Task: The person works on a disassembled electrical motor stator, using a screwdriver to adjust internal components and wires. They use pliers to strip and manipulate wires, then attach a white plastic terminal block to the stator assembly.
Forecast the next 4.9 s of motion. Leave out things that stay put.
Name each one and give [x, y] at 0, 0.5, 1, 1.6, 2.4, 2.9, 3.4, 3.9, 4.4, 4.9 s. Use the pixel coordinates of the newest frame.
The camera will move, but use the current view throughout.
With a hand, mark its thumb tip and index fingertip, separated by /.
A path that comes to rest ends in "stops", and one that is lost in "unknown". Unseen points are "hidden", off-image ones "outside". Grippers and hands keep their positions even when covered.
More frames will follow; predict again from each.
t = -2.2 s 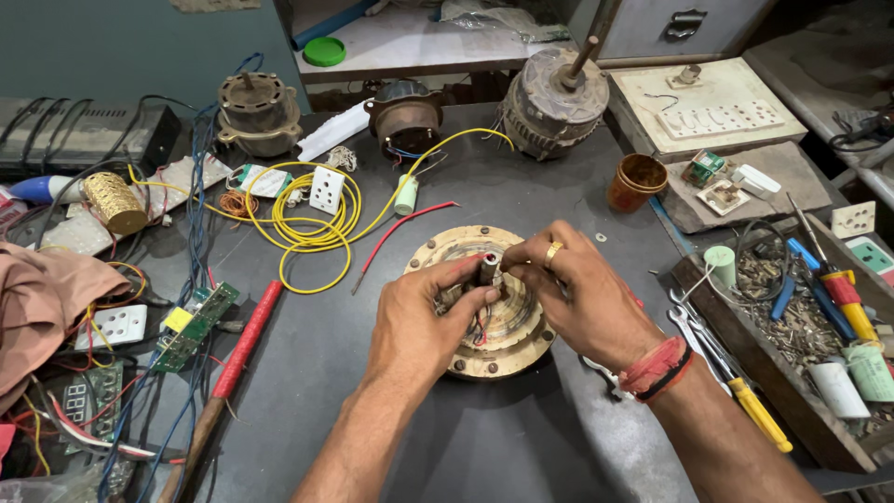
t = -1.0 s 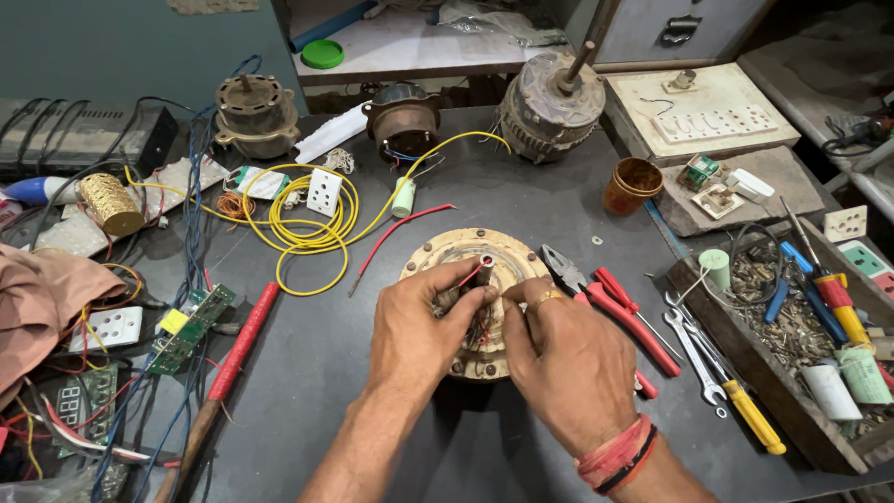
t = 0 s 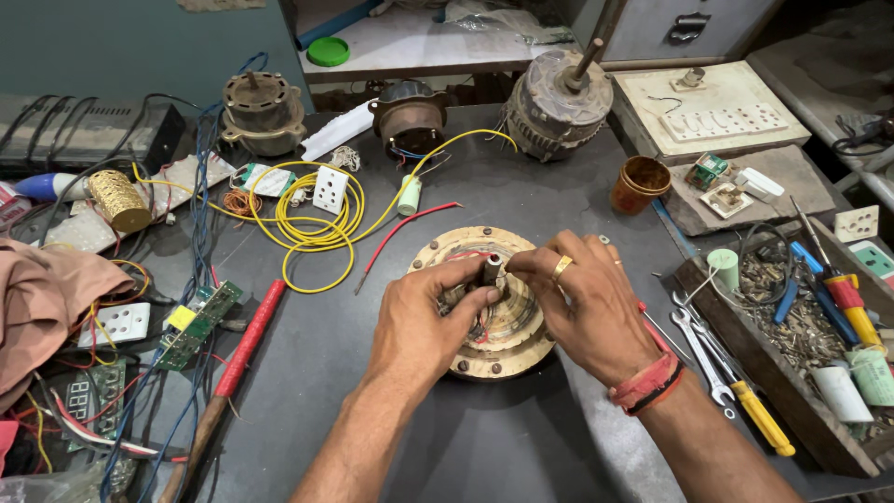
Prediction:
thin bare wire piece: [501, 277] [503, 282] hidden hidden [508, 297] [528, 282] [479, 331] [469, 341] [478, 331] [469, 328]
left hand: [492, 294]/[484, 265] [491, 292]/[479, 263] [492, 290]/[481, 261] [493, 292]/[481, 259] [495, 289]/[481, 260] [495, 300]/[479, 262] [497, 302]/[500, 292] [461, 358]/[475, 357] [465, 351]/[467, 354] [462, 339]/[459, 335]
right hand: [527, 281]/[513, 267] [515, 290]/[519, 285] [506, 307]/[520, 304] [521, 302]/[518, 287] [513, 309]/[526, 306] [536, 286]/[537, 275] [502, 333]/[515, 319] [481, 343]/[469, 343] [490, 326]/[489, 346] [549, 293]/[553, 288]

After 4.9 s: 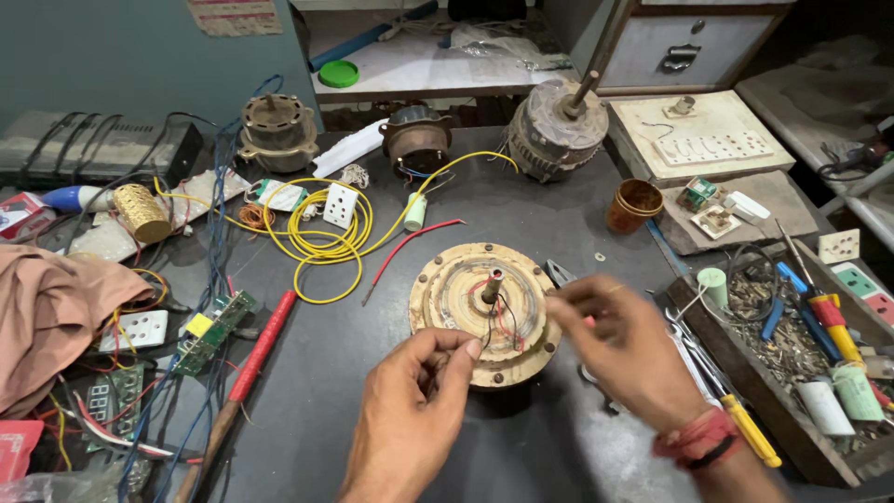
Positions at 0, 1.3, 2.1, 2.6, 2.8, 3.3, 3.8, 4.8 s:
red-handled pliers: [584, 307] [478, 352] [492, 351] [500, 349] [499, 349] [506, 357] [508, 362] [505, 367]
thin bare wire piece: [478, 344] hidden [413, 299] [422, 303] [423, 302] hidden hidden hidden
left hand: [471, 354]/[468, 350] [379, 303]/[400, 311] [394, 301]/[417, 316] [402, 306]/[423, 319] [405, 309]/[424, 321] [435, 324]/[437, 326] [423, 311]/[427, 313] [418, 308]/[439, 314]
right hand: [553, 311]/[557, 306] [509, 391]/[467, 377] [507, 387]/[491, 315] [509, 384]/[490, 306] [511, 385]/[489, 304] [512, 386]/[512, 327] [513, 380]/[498, 382] [525, 387]/[498, 396]

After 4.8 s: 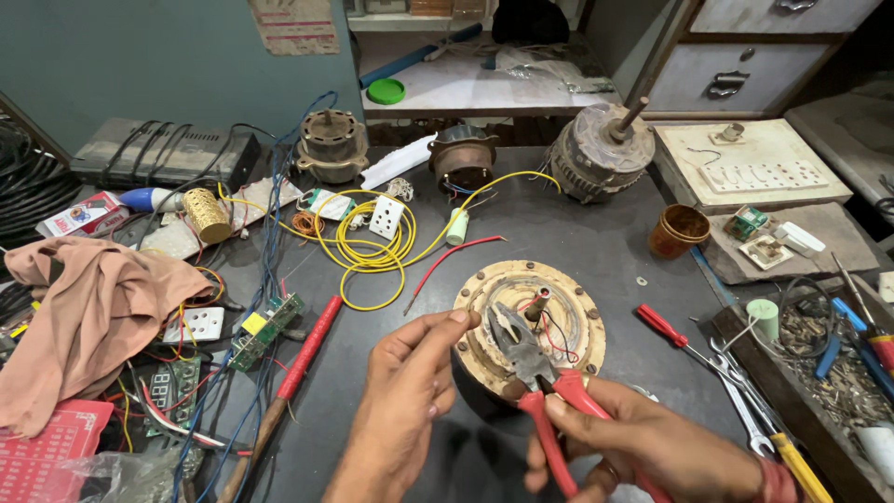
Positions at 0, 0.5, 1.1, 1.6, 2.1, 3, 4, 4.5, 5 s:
red-handled pliers: [546, 386] [552, 379] [549, 377] [539, 380] [547, 374] [555, 387] [536, 381] [584, 402] [684, 345]
thin bare wire piece: hidden [476, 324] [483, 329] hidden hidden hidden hidden hidden [511, 343]
left hand: [459, 321]/[478, 327] [452, 329]/[466, 339] [459, 335]/[472, 342] [454, 338]/[471, 351] [460, 337]/[478, 349] [450, 322]/[469, 327] [467, 323]/[481, 338] [457, 321]/[480, 331] [501, 339]/[527, 349]
right hand: [562, 407]/[532, 414] [548, 413]/[543, 346] [545, 407]/[546, 350] [547, 409]/[543, 363] [545, 405]/[546, 340] [555, 407]/[536, 418] [534, 398]/[512, 405] [598, 434]/[596, 446] [668, 352]/[702, 340]

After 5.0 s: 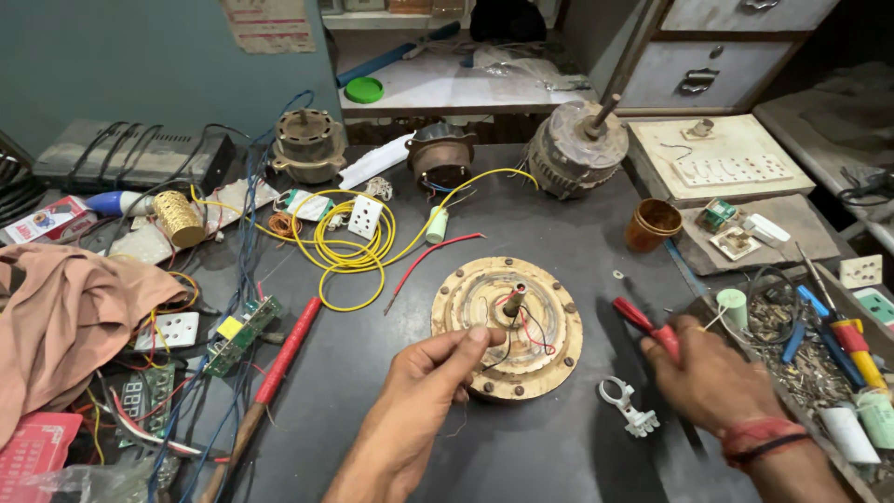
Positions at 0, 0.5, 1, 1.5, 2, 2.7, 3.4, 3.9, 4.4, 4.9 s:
thin bare wire piece: [492, 340] [535, 354] [553, 391] [557, 336] [550, 329] [524, 320] [524, 304] [523, 307] [527, 317] [525, 328]
left hand: [481, 335]/[507, 345] [519, 364]/[534, 379] [511, 363]/[529, 410] [524, 302]/[519, 281] [520, 315]/[506, 288] [514, 322]/[496, 294] stops
right hand: [647, 345]/[679, 332] [569, 365]/[539, 355] [596, 347]/[574, 360] [578, 343]/[564, 344] [572, 340]/[566, 334] [545, 330]/[533, 318] [547, 318]/[532, 304] [537, 318]/[536, 315] [541, 322]/[543, 315] [539, 343]/[545, 343]

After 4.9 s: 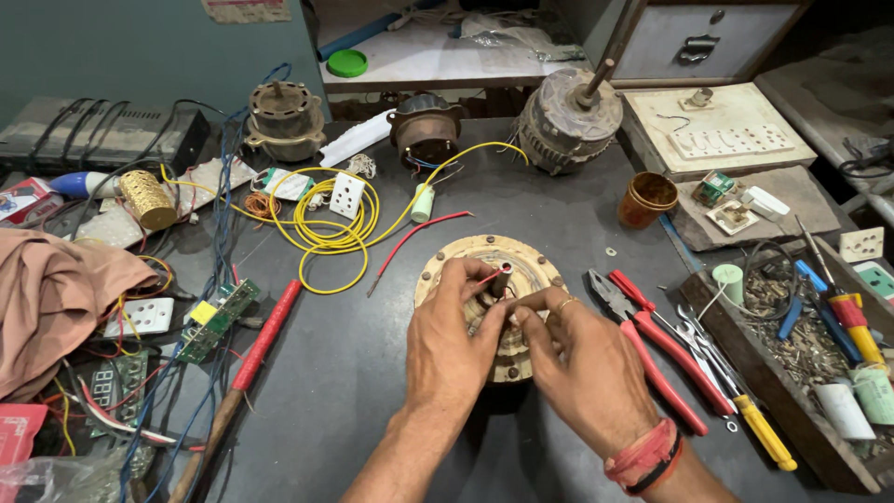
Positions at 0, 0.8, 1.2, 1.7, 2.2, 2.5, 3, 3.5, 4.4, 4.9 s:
thin bare wire piece: [511, 306] [509, 291] [510, 282] [511, 281] [513, 282] [511, 288] [518, 298] [520, 303] [517, 296] [513, 281]
right hand: [526, 322]/[533, 321] [528, 299]/[516, 284] [534, 300]/[519, 284] [531, 295]/[519, 281] [534, 291]/[522, 279] [526, 299]/[528, 289] [530, 297]/[538, 304] [527, 305]/[538, 317] [531, 297]/[528, 284] [537, 299]/[524, 281]

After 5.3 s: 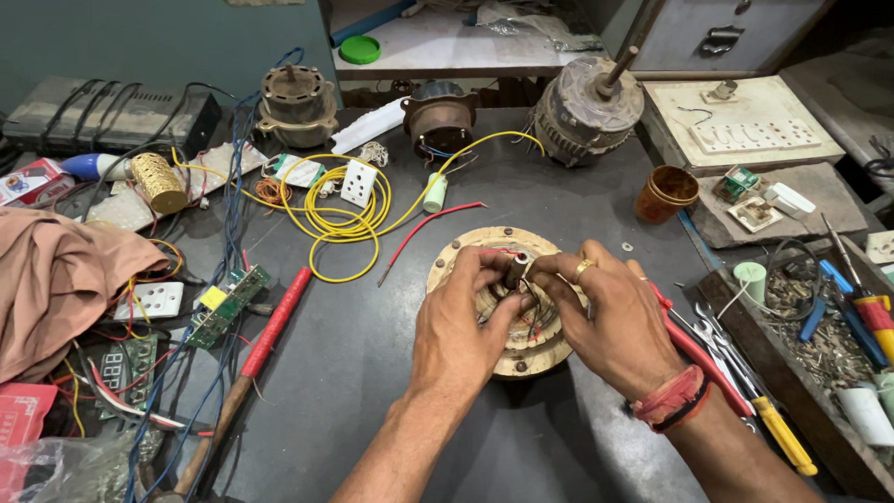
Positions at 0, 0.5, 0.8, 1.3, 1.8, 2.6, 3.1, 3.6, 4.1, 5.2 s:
round cream fan motor: [504, 302] [504, 301] [503, 303] [504, 301] [505, 301] [502, 265] [497, 252] [500, 254] [506, 256] [519, 254]
thin bare wire piece: [527, 272] [527, 273] [525, 283] [532, 291] [550, 288] [541, 243] [501, 199] [504, 199] [513, 201] [566, 216]
left hand: [523, 301]/[498, 262] [522, 299]/[496, 261] [519, 302]/[497, 262] [519, 307]/[502, 265] [517, 275]/[506, 240] [491, 170]/[497, 198] [490, 158]/[491, 189] [491, 157]/[492, 188] [498, 158]/[500, 189] [508, 173]/[511, 201]
right hand: [547, 285]/[537, 269] [544, 284]/[544, 273] [538, 286]/[544, 290] [540, 294]/[538, 306] [560, 286]/[557, 292] [558, 249]/[553, 247] [513, 200]/[508, 193] [514, 203]/[511, 197] [523, 207]/[519, 202] [590, 233]/[569, 226]

